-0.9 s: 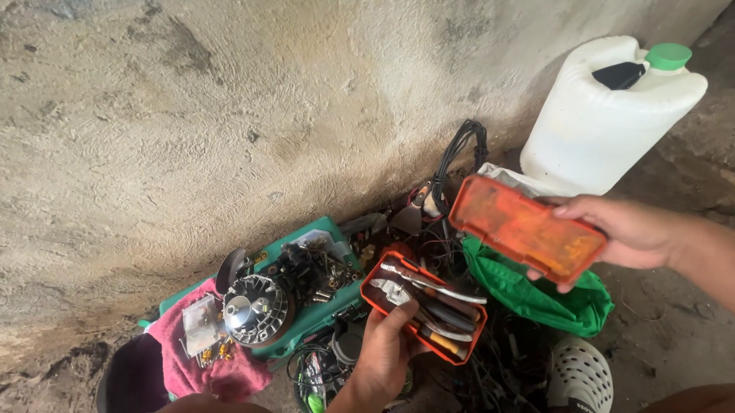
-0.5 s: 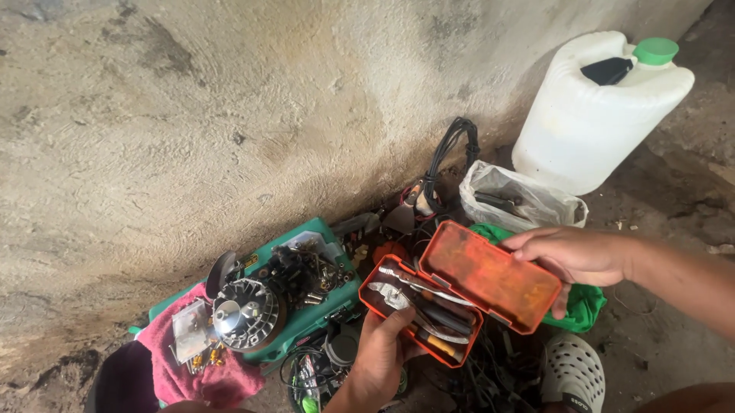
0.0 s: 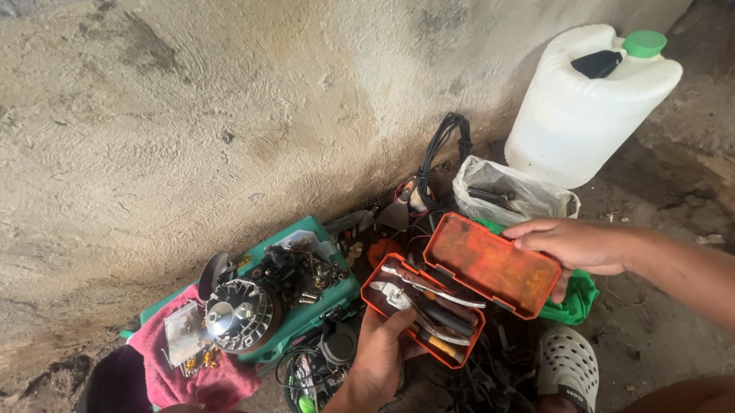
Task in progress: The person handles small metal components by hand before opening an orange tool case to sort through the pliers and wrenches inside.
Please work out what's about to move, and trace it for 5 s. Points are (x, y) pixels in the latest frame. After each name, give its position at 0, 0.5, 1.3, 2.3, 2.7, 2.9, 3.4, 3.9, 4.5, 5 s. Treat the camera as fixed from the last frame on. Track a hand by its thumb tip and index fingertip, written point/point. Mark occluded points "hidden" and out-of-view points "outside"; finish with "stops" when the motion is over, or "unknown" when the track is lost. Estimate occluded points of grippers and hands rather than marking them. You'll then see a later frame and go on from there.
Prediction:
orange tool case lid: (493, 265) (495, 264) (481, 238) (502, 259) (500, 258) (504, 259) (507, 262) (498, 257) (485, 258) (483, 258)
left hand: (409, 311)/(406, 290) (404, 311)/(402, 290) (405, 311)/(398, 291) (404, 314)/(395, 290) (401, 318)/(392, 294) (402, 321)/(391, 294) (404, 321)/(397, 291) (404, 319)/(395, 291) (407, 313)/(400, 285) (408, 313)/(398, 284)
right hand: (512, 241)/(503, 240) (511, 243)/(504, 234) (503, 220)/(494, 214) (505, 236)/(493, 213) (507, 240)/(491, 215) (510, 242)/(493, 218) (518, 244)/(497, 219) (514, 245)/(494, 219) (504, 252)/(491, 226) (502, 253)/(492, 227)

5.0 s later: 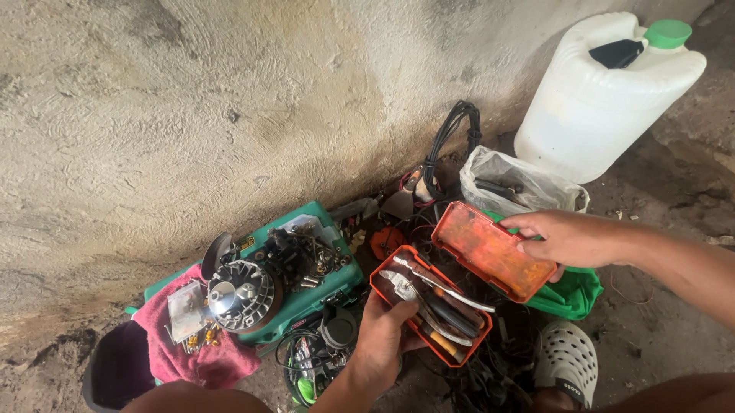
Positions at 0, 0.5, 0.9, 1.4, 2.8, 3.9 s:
orange tool case lid: (494, 251) (496, 253) (495, 254) (494, 254) (481, 253) (447, 280)
left hand: (415, 304)/(406, 274) (414, 307)/(409, 276) (414, 308)/(409, 278) (412, 309)/(406, 278) (413, 303)/(405, 275) (419, 268)/(399, 263)
right hand: (514, 247)/(504, 220) (514, 248)/(506, 221) (514, 250)/(505, 222) (519, 250)/(507, 223) (507, 254)/(492, 224) (460, 305)/(447, 269)

